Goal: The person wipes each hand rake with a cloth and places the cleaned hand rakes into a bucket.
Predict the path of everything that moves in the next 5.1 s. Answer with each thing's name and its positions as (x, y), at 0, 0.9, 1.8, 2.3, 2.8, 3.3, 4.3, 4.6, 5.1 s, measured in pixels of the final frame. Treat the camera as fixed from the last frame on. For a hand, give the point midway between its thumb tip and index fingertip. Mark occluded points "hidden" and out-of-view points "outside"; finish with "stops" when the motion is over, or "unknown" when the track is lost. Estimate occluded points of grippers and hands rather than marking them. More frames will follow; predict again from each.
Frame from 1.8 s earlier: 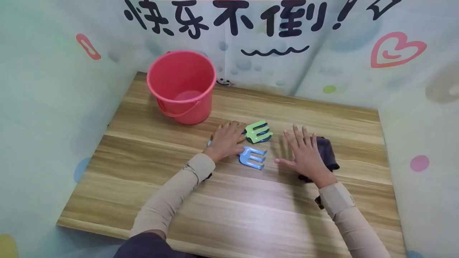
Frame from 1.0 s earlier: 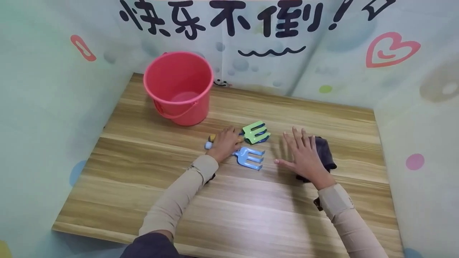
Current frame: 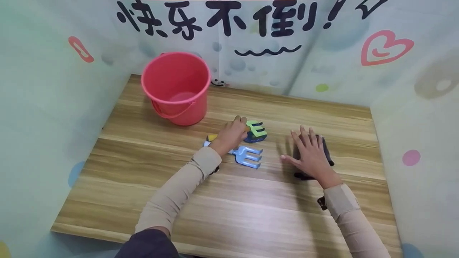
green hand rake with wooden handle: (250, 128) (260, 118) (255, 140) (253, 144) (253, 145) (256, 143) (260, 145) stops
dark gray cloth: (316, 156) (309, 157) (309, 156) (308, 156) (311, 157) (309, 157) (269, 168) (272, 169) (279, 166)
left hand: (246, 126) (248, 118) (244, 142) (243, 146) (244, 149) (249, 147) (257, 149) stops
right hand: (287, 140) (313, 137) (312, 146) (313, 146) (316, 147) (314, 140) (267, 146) (270, 146) (279, 144)

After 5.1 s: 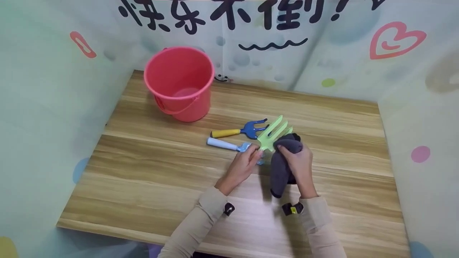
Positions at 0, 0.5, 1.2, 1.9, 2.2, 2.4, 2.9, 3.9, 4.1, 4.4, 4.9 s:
dark gray cloth: (284, 163) (296, 156) (273, 166) (275, 165) (278, 165) (284, 161) (304, 150) (275, 166) (278, 164) (286, 159) (297, 150)
right hand: (284, 140) (298, 131) (270, 145) (275, 142) (278, 141) (285, 139) (309, 127) (275, 140) (279, 138) (288, 135) (304, 126)

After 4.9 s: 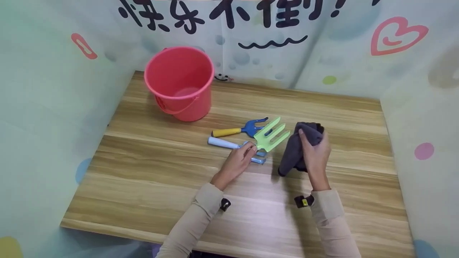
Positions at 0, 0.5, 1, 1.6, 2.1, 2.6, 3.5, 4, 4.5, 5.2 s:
dark gray cloth: (298, 148) (275, 164) (277, 161) (284, 156) (290, 150) (292, 148) (280, 157) (285, 151) (299, 146) (276, 161)
right hand: (305, 124) (269, 143) (276, 138) (281, 133) (292, 125) (293, 125) (279, 135) (288, 126) (303, 125) (271, 143)

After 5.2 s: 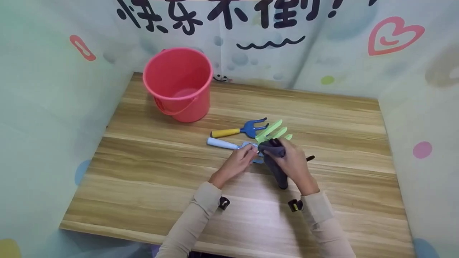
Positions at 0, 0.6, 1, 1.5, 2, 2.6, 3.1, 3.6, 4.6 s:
green hand rake with wooden handle: (263, 145) (265, 150) (265, 152) (265, 154) (265, 153) (266, 149) (267, 151) (266, 153) (267, 142)
dark gray cloth: (275, 161) (275, 157) (278, 158) (290, 154) (302, 150) (273, 161) (276, 159) (288, 153) (273, 167)
right hand: (270, 143) (273, 137) (280, 137) (292, 132) (305, 128) (271, 140) (277, 137) (291, 130) (277, 142)

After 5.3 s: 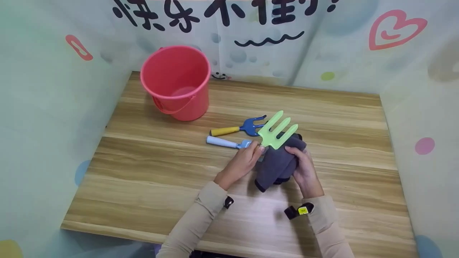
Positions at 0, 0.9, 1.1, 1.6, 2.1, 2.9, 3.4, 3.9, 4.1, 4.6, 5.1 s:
green hand rake with wooden handle: (267, 141) (264, 144) (262, 141) (265, 138) (265, 139) (261, 145) (267, 142) (269, 146) (268, 149) (266, 149) (257, 144)
dark gray cloth: (280, 163) (303, 141) (298, 148) (278, 167) (283, 162) (297, 150) (282, 165) (277, 170) (282, 167) (294, 160) (306, 149)
left hand: (260, 145) (258, 148) (257, 144) (260, 142) (261, 141) (256, 148) (260, 146) (261, 150) (261, 152) (260, 150) (250, 145)
right hand: (286, 138) (313, 122) (306, 126) (279, 143) (287, 139) (304, 130) (285, 139) (281, 143) unknown

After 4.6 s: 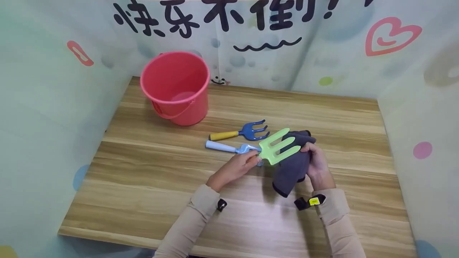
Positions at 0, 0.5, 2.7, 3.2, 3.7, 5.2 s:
green hand rake with wooden handle: (265, 153) (256, 148) (263, 151) (274, 156) (272, 158) (267, 153)
dark gray cloth: (293, 163) (305, 153) (305, 147) (296, 153) (287, 159) (294, 157)
left hand: (259, 154) (249, 149) (256, 153) (266, 158) (264, 159) (257, 155)
right hand: (297, 141) (310, 133) (313, 127) unknown

